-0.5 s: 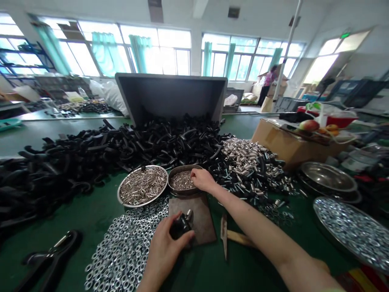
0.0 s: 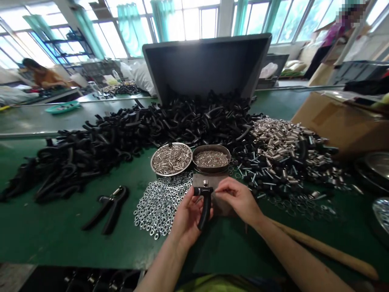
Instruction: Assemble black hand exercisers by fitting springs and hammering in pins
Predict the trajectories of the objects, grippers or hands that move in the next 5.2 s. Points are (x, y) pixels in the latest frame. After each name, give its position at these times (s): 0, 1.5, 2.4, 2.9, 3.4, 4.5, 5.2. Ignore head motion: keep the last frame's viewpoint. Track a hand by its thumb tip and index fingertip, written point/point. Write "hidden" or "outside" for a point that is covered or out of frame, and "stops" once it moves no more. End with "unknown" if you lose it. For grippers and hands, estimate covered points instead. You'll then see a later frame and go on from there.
wooden-handled hammer: (286, 230) (257, 203) (258, 216) hidden hidden (280, 227) (280, 227)
black exerciser handle with spring: (205, 206) (214, 206) (212, 200) (223, 206) (232, 212) (234, 223) (232, 225)
black hooked exerciser handle: hidden hidden hidden hidden (89, 163) (208, 230) (210, 212)
left hand: (194, 187)/(205, 191) (221, 220)/(213, 199) (229, 212)/(212, 196) (120, 167)/(120, 162) (94, 158)/(91, 155) (217, 213)/(209, 205) (236, 230)/(216, 199)
right hand: (218, 193)/(217, 194) (257, 208)/(245, 193) (253, 220)/(248, 201) unknown

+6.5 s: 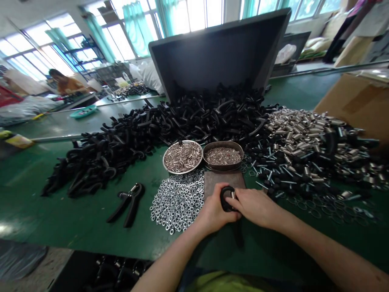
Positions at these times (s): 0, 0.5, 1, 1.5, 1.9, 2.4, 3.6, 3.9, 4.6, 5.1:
wooden-handled hammer: hidden hidden hidden hidden hidden (277, 207) (262, 206) (287, 222) (276, 215) (276, 215)
black exerciser handle with spring: (238, 223) (227, 212) (227, 212) (227, 212) (228, 213) (229, 215) (228, 216) (211, 202) (212, 205) (212, 205)
black hooked exerciser handle: (224, 200) (210, 209) (210, 209) (209, 206) (215, 189) (214, 189) (214, 190) (216, 190) (232, 210) (232, 210)
left hand: (239, 219)/(229, 188) (183, 162)/(183, 163) (178, 155)/(177, 159) (213, 196)/(212, 199) (219, 194)/(218, 196) (219, 203)/(222, 194) (213, 206)/(217, 192) (216, 199)/(217, 189) (216, 182)/(217, 176) (218, 160)/(218, 161)
right hand: (229, 200)/(231, 204) (191, 155)/(192, 157) (194, 157)/(192, 159) (224, 179)/(219, 177) (223, 185)/(221, 181) (282, 212)/(275, 205) (271, 217)/(258, 197) (290, 228)/(282, 213) (222, 158)/(224, 155) (230, 158)/(229, 157)

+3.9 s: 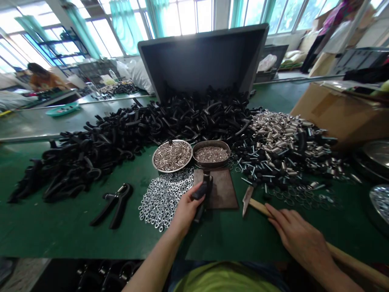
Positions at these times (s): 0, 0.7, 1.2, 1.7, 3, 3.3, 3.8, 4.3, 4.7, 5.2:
wooden-handled hammer: (267, 212) (258, 205) (258, 205) (258, 205) (256, 204) (267, 209) (232, 182) (236, 184) (233, 199) (240, 198)
black exerciser handle with spring: (201, 197) (202, 201) (202, 201) (202, 201) (204, 203) (202, 208) (202, 210) (205, 204) (205, 196) (204, 195)
black hooked exerciser handle: (206, 187) (220, 204) stops
left hand: (205, 194)/(207, 185) (205, 178)/(206, 173) (209, 159)/(209, 159) (201, 156)/(203, 155) (215, 192)/(214, 193) (215, 192)/(213, 192) (214, 191)/(213, 192) (214, 192)/(212, 190) (207, 204)/(205, 202) (206, 203)/(203, 201)
right hand: (271, 217)/(265, 205) (212, 157)/(214, 154) (219, 156)/(218, 155) (216, 179)/(216, 180) (255, 204)/(253, 198) (271, 213)/(272, 212) (242, 185)/(233, 179) (243, 188)/(235, 182) (247, 203)/(234, 190) (251, 207)/(240, 193)

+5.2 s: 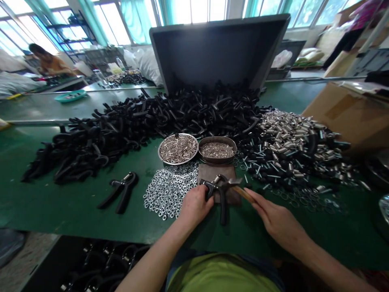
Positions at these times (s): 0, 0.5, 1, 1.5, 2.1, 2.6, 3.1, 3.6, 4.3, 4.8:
wooden-handled hammer: (246, 195) (265, 204) (289, 214) stops
black exerciser handle with spring: (208, 190) (110, 189) (107, 193) stops
black hooked exerciser handle: (224, 203) (122, 193) stops
black exerciser handle: hidden hidden hidden (223, 106) (210, 114) (167, 177) (180, 182) (187, 191) (205, 198) (210, 200)
left hand: (210, 197)/(207, 196) (112, 188)/(109, 187) (214, 127)/(216, 120) (223, 117)/(222, 116) (208, 112)/(208, 107) (175, 179)/(176, 174) (176, 183)/(180, 181) (197, 181)/(193, 177) (215, 189)/(212, 184) (222, 191)/(217, 186)

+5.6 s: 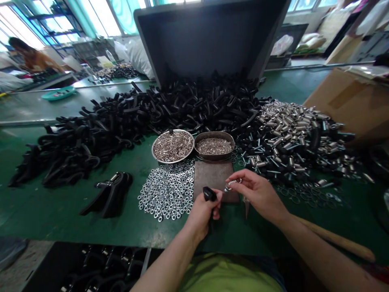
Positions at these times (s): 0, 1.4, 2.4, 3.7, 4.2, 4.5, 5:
black exerciser handle: (210, 204) (218, 207) (208, 203) (204, 189) (206, 190) (212, 192) (211, 192)
silver coil spring: (231, 185) (218, 182) (209, 185) (201, 174) (211, 176) (213, 178) (218, 181)
adjusting screw with black knob: hidden hidden (243, 156) (217, 189) (213, 193) (216, 197) (216, 197)
left hand: (224, 193)/(222, 194) (214, 180)/(227, 196) (204, 180)/(208, 187) (206, 182)/(206, 182) (218, 196)/(207, 183) (220, 202)/(212, 186) (220, 201)/(213, 186)
right hand: (229, 185)/(229, 181) (222, 186)/(222, 189) (246, 159)/(239, 155) (215, 190)/(213, 183) (202, 166)/(204, 170) (179, 149)/(176, 154) (207, 169)/(207, 172)

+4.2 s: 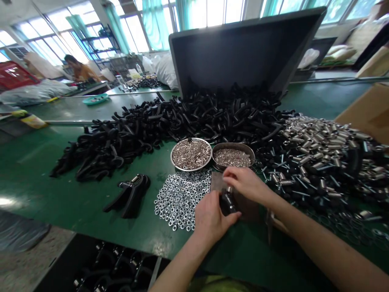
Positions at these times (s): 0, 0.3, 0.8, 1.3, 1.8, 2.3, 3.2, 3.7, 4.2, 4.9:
wooden-handled hammer: (277, 224) (277, 224) (277, 224) (277, 224) (277, 224) (277, 224) (277, 224) (285, 227) (284, 207) (284, 221)
black exerciser handle: (225, 204) (230, 207) (229, 207) (230, 209) (233, 209) (223, 198) (229, 198) (230, 208) (230, 207) (229, 205)
silver coil spring: (230, 190) (233, 192) (237, 196) (238, 196) (239, 195) (237, 193) (234, 184) (240, 196) stops
left hand: (238, 213)/(226, 197) (239, 220)/(231, 200) (239, 219)/(232, 201) (237, 218)/(231, 197) (238, 220)/(234, 193) (236, 204)/(226, 186) (237, 206)/(233, 188) (237, 222)/(230, 199) (236, 221)/(230, 200) (237, 217)/(228, 198)
right hand: (222, 178)/(223, 183) (198, 158)/(194, 163) (226, 182)/(226, 185) (232, 195)/(232, 200) (234, 164)/(233, 162) (238, 157)/(238, 158) (240, 196)/(237, 196) (271, 216)/(268, 210) (283, 213)/(268, 198) (287, 228)/(277, 210)

